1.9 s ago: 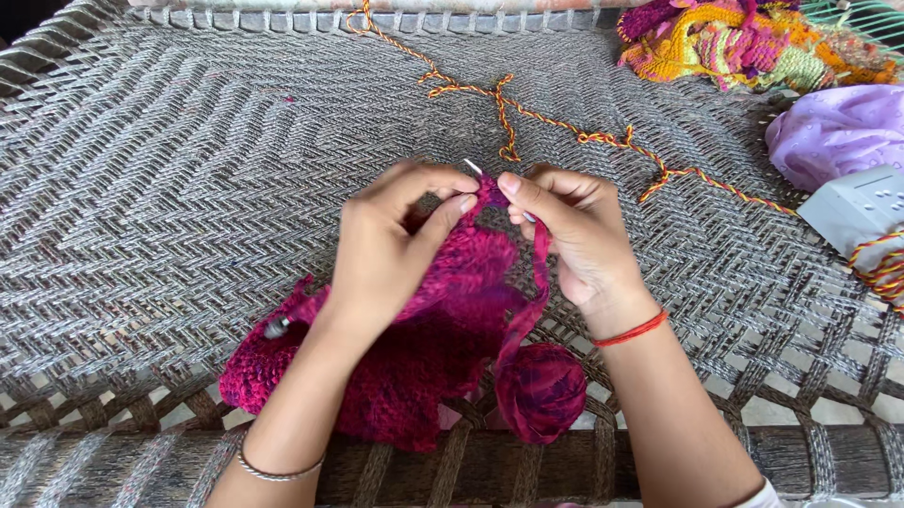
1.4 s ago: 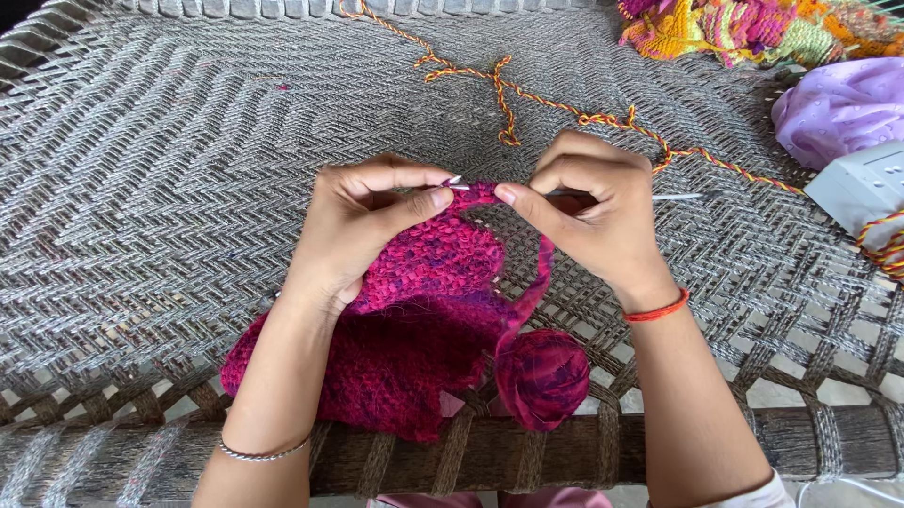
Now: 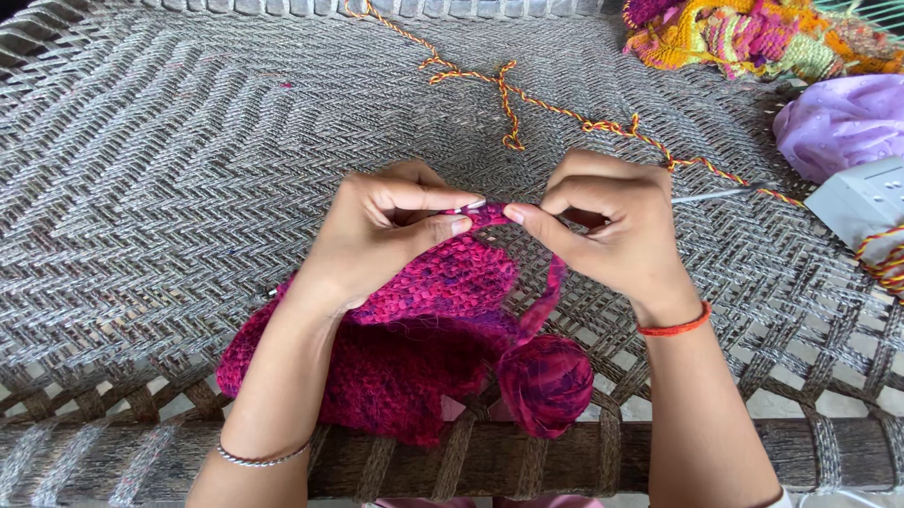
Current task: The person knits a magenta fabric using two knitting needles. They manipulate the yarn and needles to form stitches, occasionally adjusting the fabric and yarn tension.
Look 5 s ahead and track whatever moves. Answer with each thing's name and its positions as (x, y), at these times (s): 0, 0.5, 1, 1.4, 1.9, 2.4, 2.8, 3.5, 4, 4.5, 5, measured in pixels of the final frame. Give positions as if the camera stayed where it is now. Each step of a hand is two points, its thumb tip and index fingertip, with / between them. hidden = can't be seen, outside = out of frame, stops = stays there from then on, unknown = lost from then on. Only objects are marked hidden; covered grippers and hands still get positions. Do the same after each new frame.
magenta knitted fabric: (395, 336) (403, 347) (376, 344) (389, 339) (382, 328) (394, 331) (389, 330) (387, 335) (392, 343) (382, 350) (398, 339)
grey knitting needle: (374, 251) (380, 269) (355, 238) (366, 252) (341, 242) (362, 237) (366, 240) (371, 248) (390, 254) (368, 254) (373, 254)
grey knitting needle: (607, 205) (557, 223) (396, 102) (515, 182) (534, 200) (547, 198) (600, 198) (606, 200) (577, 212) (429, 141) (534, 192)
left hand: (463, 227)/(479, 196) (471, 250)/(473, 225) (441, 183)/(427, 189) (454, 229)/(456, 198) (434, 178)/(428, 156) (442, 199)/(442, 171) (451, 208)/(451, 185) (464, 223)/(476, 196) (477, 247)/(484, 214) (445, 204)/(440, 209) (442, 223)/(453, 195)
right hand: (516, 212)/(547, 224) (507, 223)/(529, 237) (440, 250)/(458, 241) (519, 180)/(531, 218) (494, 199)/(510, 211) (520, 169)/(534, 198) (523, 189)/(557, 210) (529, 201)/(556, 219) (518, 206)/(550, 232) (441, 267)/(465, 250) (499, 207)/(502, 211)

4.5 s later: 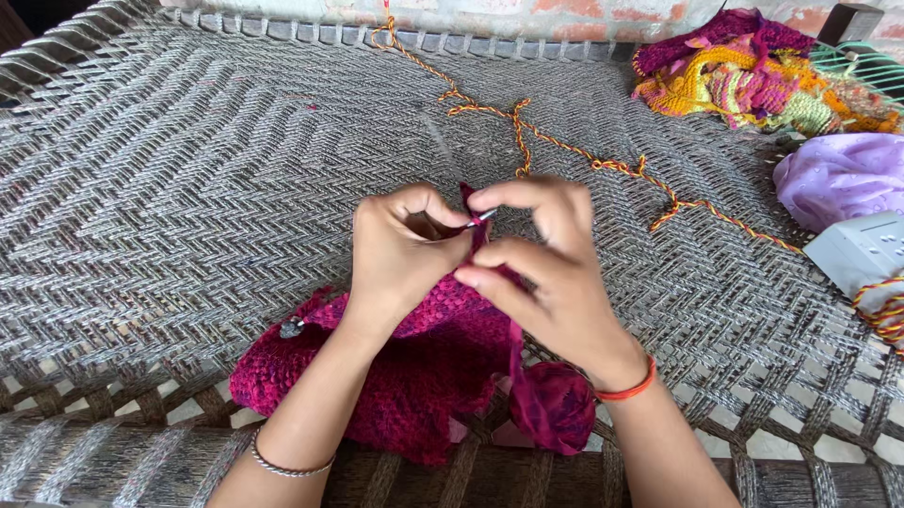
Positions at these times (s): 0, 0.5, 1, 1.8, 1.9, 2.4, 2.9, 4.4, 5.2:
magenta knitted fabric: (403, 364) (419, 354) (409, 347) (423, 340) (419, 343) (405, 355) (411, 369) (424, 360) (402, 359)
grey knitting needle: (455, 169) (552, 221) (529, 219) (556, 220) (567, 225) (622, 242) (571, 244) (552, 237) (636, 239)
left hand: (466, 228)/(462, 232) (468, 245)/(478, 220) (469, 209)/(465, 192) (483, 218)/(481, 203) (475, 223)/(480, 201) (478, 244)/(485, 228) (478, 277)/(477, 255) (496, 240)/(494, 215) (482, 253)/(491, 231)
right hand: (464, 287)/(487, 272) (519, 233)/(520, 237) (511, 218)/(524, 231) (548, 198)/(555, 220) (543, 207)/(555, 228) (535, 245)/(559, 250) (521, 263)/(537, 264) (543, 201)/(555, 227) (533, 239)/(560, 244)

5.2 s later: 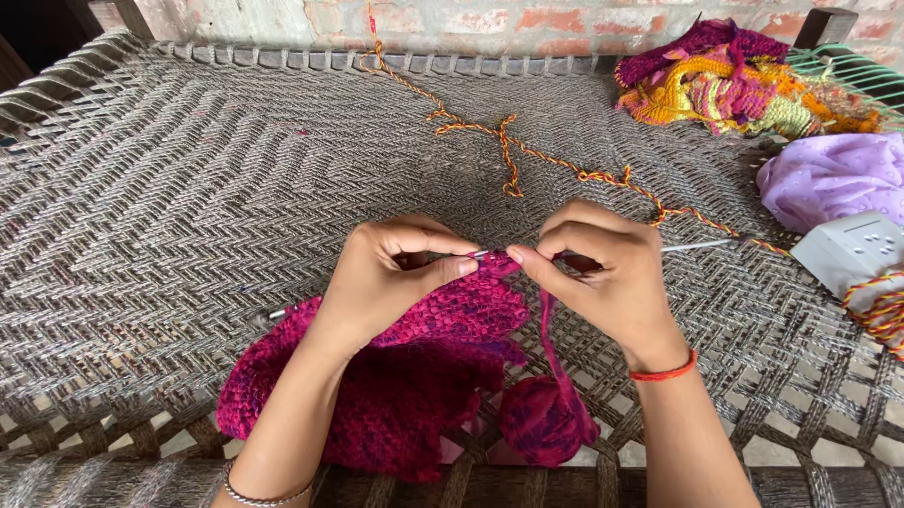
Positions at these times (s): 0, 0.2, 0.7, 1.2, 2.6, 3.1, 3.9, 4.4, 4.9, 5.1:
magenta knitted fabric: (393, 374) (402, 381) (387, 362) (387, 373) (409, 368) (406, 384) (391, 370) (416, 378) (419, 380) (414, 364)
grey knitting needle: (376, 285) (400, 298) (343, 284) (359, 293) (377, 283) (407, 301) (363, 282) (385, 295) (380, 296) (387, 272)
grey knitting needle: (614, 253) (575, 263) (380, 170) (437, 215) (572, 253) (565, 262) (447, 196) (551, 248) (509, 242) (535, 235)
left hand: (469, 268)/(477, 247) (488, 286)/(494, 260) (435, 239)/(410, 244) (444, 263)/(440, 244) (449, 262)/(454, 233) (486, 293)/(493, 270) (440, 254)/(435, 236) (445, 283)/(452, 256) (471, 228)/(476, 212) (467, 234)/(457, 216)
right hand: (517, 254)/(543, 259) (511, 255)/(539, 269) (475, 269)/(478, 284) (511, 224)/(515, 264) (516, 241)/(547, 258) (509, 253)/(543, 273) (483, 256)/(499, 259) (509, 253)/(516, 266) (502, 232)/(503, 254) (529, 214)/(530, 240)

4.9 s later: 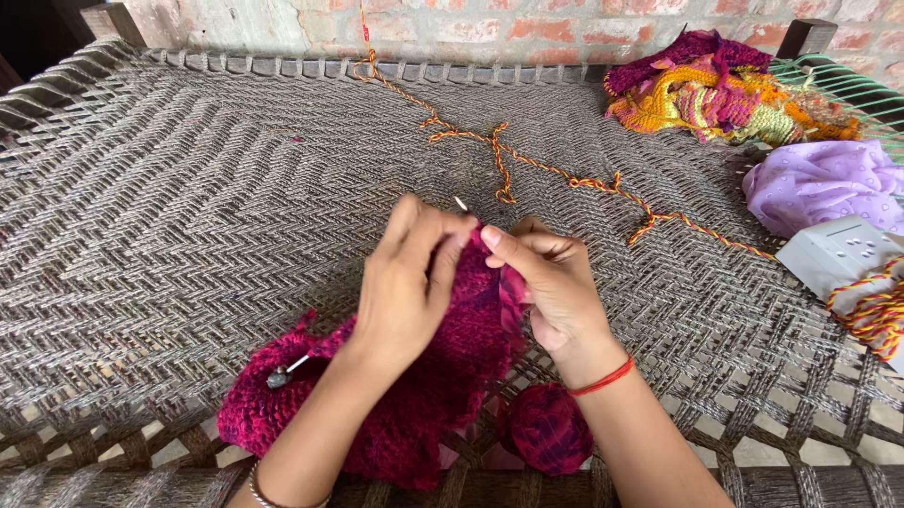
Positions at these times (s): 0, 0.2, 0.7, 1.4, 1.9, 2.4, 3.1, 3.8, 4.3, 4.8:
magenta knitted fabric: (412, 384) (408, 368) (406, 369) (392, 375) (397, 370) (392, 381) (419, 385) (414, 374) (427, 371) (428, 384)
grey knitting needle: (374, 301) (380, 277) (376, 286) (368, 291) (359, 281) (362, 287) (362, 304) (380, 290) (376, 288) (387, 294)
grey knitting needle: (501, 247) (527, 240) (575, 254) (593, 259) (458, 202) (454, 198) (528, 262) (515, 241) (571, 254) (538, 255)
left hand: (464, 233)/(468, 217) (460, 239)/(450, 221) (453, 255)/(458, 236) (461, 275)/(469, 257) (440, 243)/(427, 238) (440, 252)/(434, 228) (425, 283)/(443, 261) (467, 245)/(462, 223) (447, 262)/(450, 239) (459, 281)/(460, 255)
right hand: (494, 237)/(496, 259) (521, 219)/(522, 244) (513, 249)/(532, 260) (520, 266)/(544, 276) (493, 247)/(510, 259) (494, 267)/(508, 303) (503, 267)/(512, 278) (517, 228)/(519, 245) (524, 244)/(548, 258) (500, 254)/(526, 267)

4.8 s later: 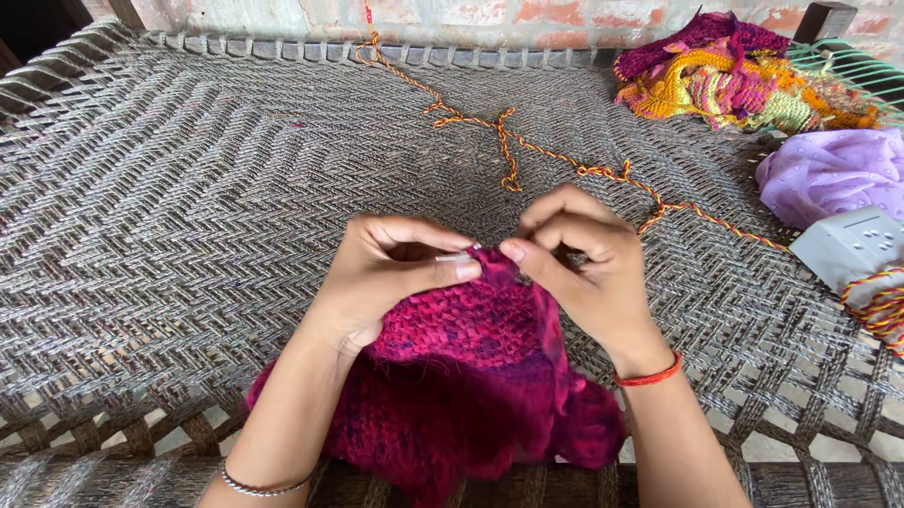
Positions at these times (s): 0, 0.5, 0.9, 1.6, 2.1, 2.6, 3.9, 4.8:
magenta knitted fabric: (431, 378) (372, 352) (393, 361) (419, 354) (434, 356) (446, 345) (402, 376) (413, 356)
grey knitting needle: (388, 286) (322, 275) (352, 281) (355, 285) (401, 271) (394, 268) (370, 276) (353, 277)
grey knitting needle: (544, 247) (369, 156) (453, 190) (567, 253) (530, 224) (555, 228) (464, 207) (540, 254)
left hand: (463, 273)/(463, 246) (430, 233)/(414, 232) (444, 233)/(440, 222) (439, 239)/(440, 215) (480, 227)/(476, 202) (459, 222)/(467, 203) (452, 234)/(446, 231) (441, 224)/(439, 207)
right hand: (505, 245)/(531, 259) (485, 242)/(463, 260) (483, 249)/(483, 284) (503, 241)/(531, 257) (533, 200)/(543, 237) (526, 217)/(550, 244) (444, 301)/(467, 288) (489, 249)/(508, 255)

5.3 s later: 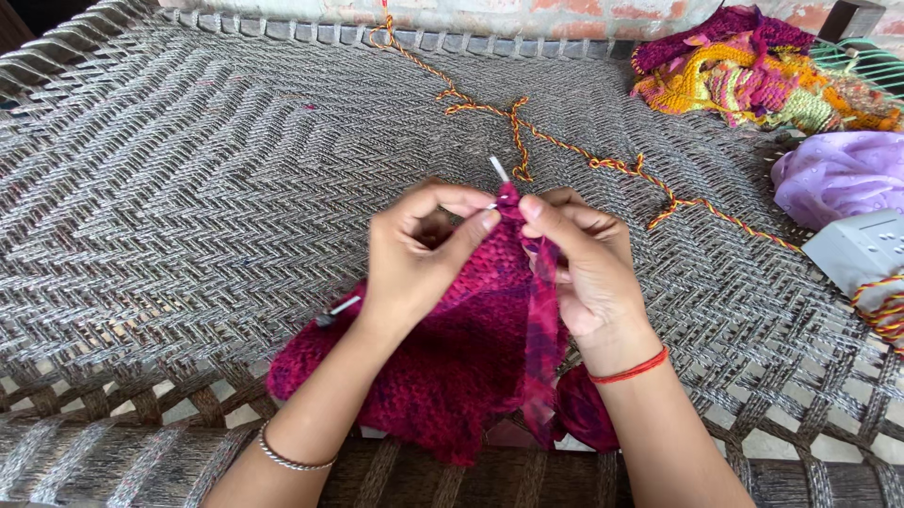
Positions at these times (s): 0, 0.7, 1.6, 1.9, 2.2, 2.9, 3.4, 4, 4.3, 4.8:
magenta knitted fabric: (441, 346) (449, 335) (401, 339) (379, 338) (391, 340) (442, 334) (439, 342) (445, 333) (438, 345) (420, 360)
grey knitting needle: (412, 260) (403, 256) (360, 256) (330, 264) (360, 263) (384, 265) (401, 271) (390, 264) (408, 276) (383, 273)
grey knitting needle: (537, 219) (596, 234) (433, 149) (359, 137) (474, 156) (560, 239) (545, 223) (600, 236) (578, 244) (462, 189)
left hand: (488, 220)/(487, 204) (469, 227)/(475, 206) (453, 222)/(431, 223) (442, 227)/(422, 226) (445, 224)/(446, 203) (454, 238)/(454, 223) (496, 233)/(496, 210) (469, 231)/(474, 210) (490, 259)/(498, 239) (471, 233)/(458, 236)
right hand: (530, 205)/(530, 218) (537, 220)/(564, 237) (512, 218)/(507, 210) (469, 249)/(459, 269) (470, 258)/(495, 297) (520, 237)/(545, 259) (544, 201)/(554, 232) (542, 211)/(568, 235) (526, 216)/(560, 247) (456, 277)/(477, 269)

